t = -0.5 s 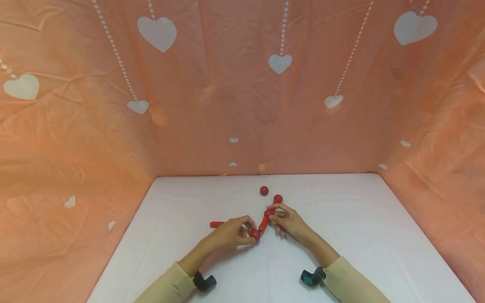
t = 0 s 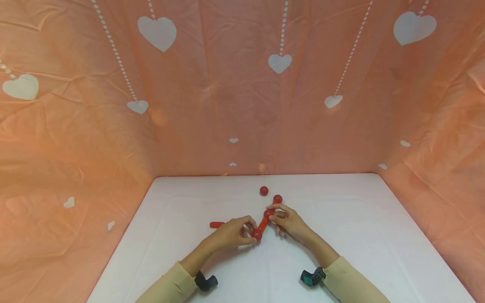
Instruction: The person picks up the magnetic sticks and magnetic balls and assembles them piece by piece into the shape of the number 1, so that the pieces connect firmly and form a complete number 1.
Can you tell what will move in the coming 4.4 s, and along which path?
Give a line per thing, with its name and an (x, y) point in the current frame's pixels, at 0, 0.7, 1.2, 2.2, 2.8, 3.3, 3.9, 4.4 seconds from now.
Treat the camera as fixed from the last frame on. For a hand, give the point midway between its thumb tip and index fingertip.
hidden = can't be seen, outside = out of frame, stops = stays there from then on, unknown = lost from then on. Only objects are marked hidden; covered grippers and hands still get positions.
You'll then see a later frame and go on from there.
left hand: (254, 237) (254, 237) (252, 236) (234, 226) (224, 222) (219, 223) (216, 225) (216, 226)

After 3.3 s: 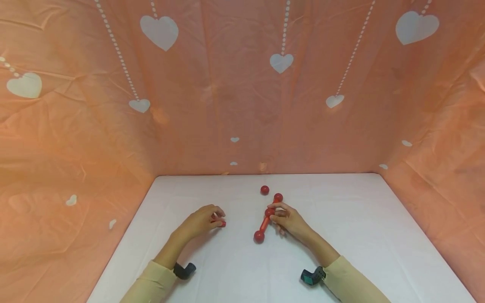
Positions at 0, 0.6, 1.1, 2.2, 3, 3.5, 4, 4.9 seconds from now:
red magnetic stick: (219, 223) (219, 223) (219, 223) (223, 224) (235, 233) (241, 237) (245, 242) (251, 248)
left hand: (220, 222) (217, 224) (217, 225) (221, 228) (234, 237) (240, 241) (243, 245) (249, 251)

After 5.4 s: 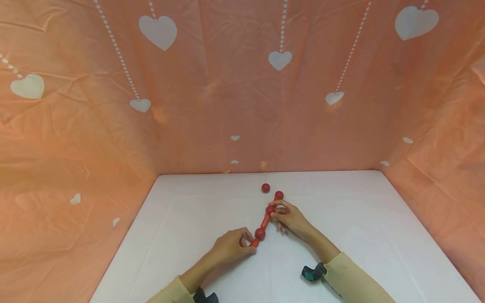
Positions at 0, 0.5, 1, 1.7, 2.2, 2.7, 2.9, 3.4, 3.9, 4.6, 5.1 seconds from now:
left hand: (252, 248) (252, 247) (252, 246) (250, 246) (250, 246) (250, 244) (249, 240) (250, 224) (250, 207) (256, 195) (260, 189)

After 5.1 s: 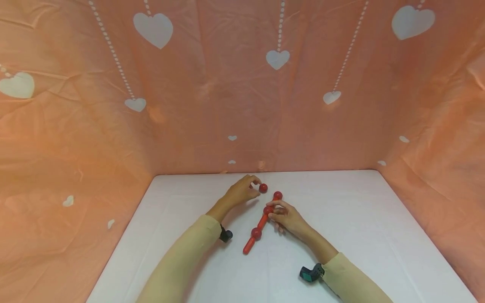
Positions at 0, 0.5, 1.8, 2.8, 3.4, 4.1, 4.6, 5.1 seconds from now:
red magnetic ball: (263, 189) (263, 188) (259, 190) (248, 203) (244, 207) (234, 215) (232, 222) (231, 231)
left hand: (258, 190) (261, 189) (258, 191) (247, 204) (242, 209) (232, 217) (230, 224) (229, 234)
right hand: (264, 211) (264, 211) (264, 211) (264, 212) (264, 212) (265, 212) (264, 212) (254, 221)

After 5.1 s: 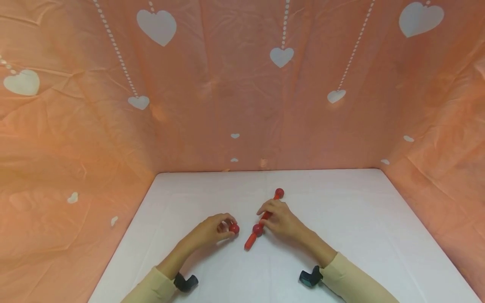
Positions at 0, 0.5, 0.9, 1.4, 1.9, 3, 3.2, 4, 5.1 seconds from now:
red magnetic stick: (250, 242) (250, 242) (250, 242) (250, 242) (250, 242) (249, 239) (250, 239) (253, 241) (258, 236)
red magnetic ball: (234, 229) (232, 235) (233, 239) (234, 243) (237, 246) (241, 249) (241, 250) (246, 253) (256, 248)
red magnetic ball-and-stick chain: (269, 210) (269, 207) (267, 208) (267, 208) (267, 206) (269, 207) (272, 203) (268, 209) (262, 202)
left hand: (232, 232) (230, 239) (231, 241) (231, 246) (233, 249) (238, 252) (238, 253) (243, 257) (254, 251)
right hand: (257, 219) (249, 233) (247, 236) (248, 237) (248, 236) (250, 232) (252, 229) (257, 230) (256, 222)

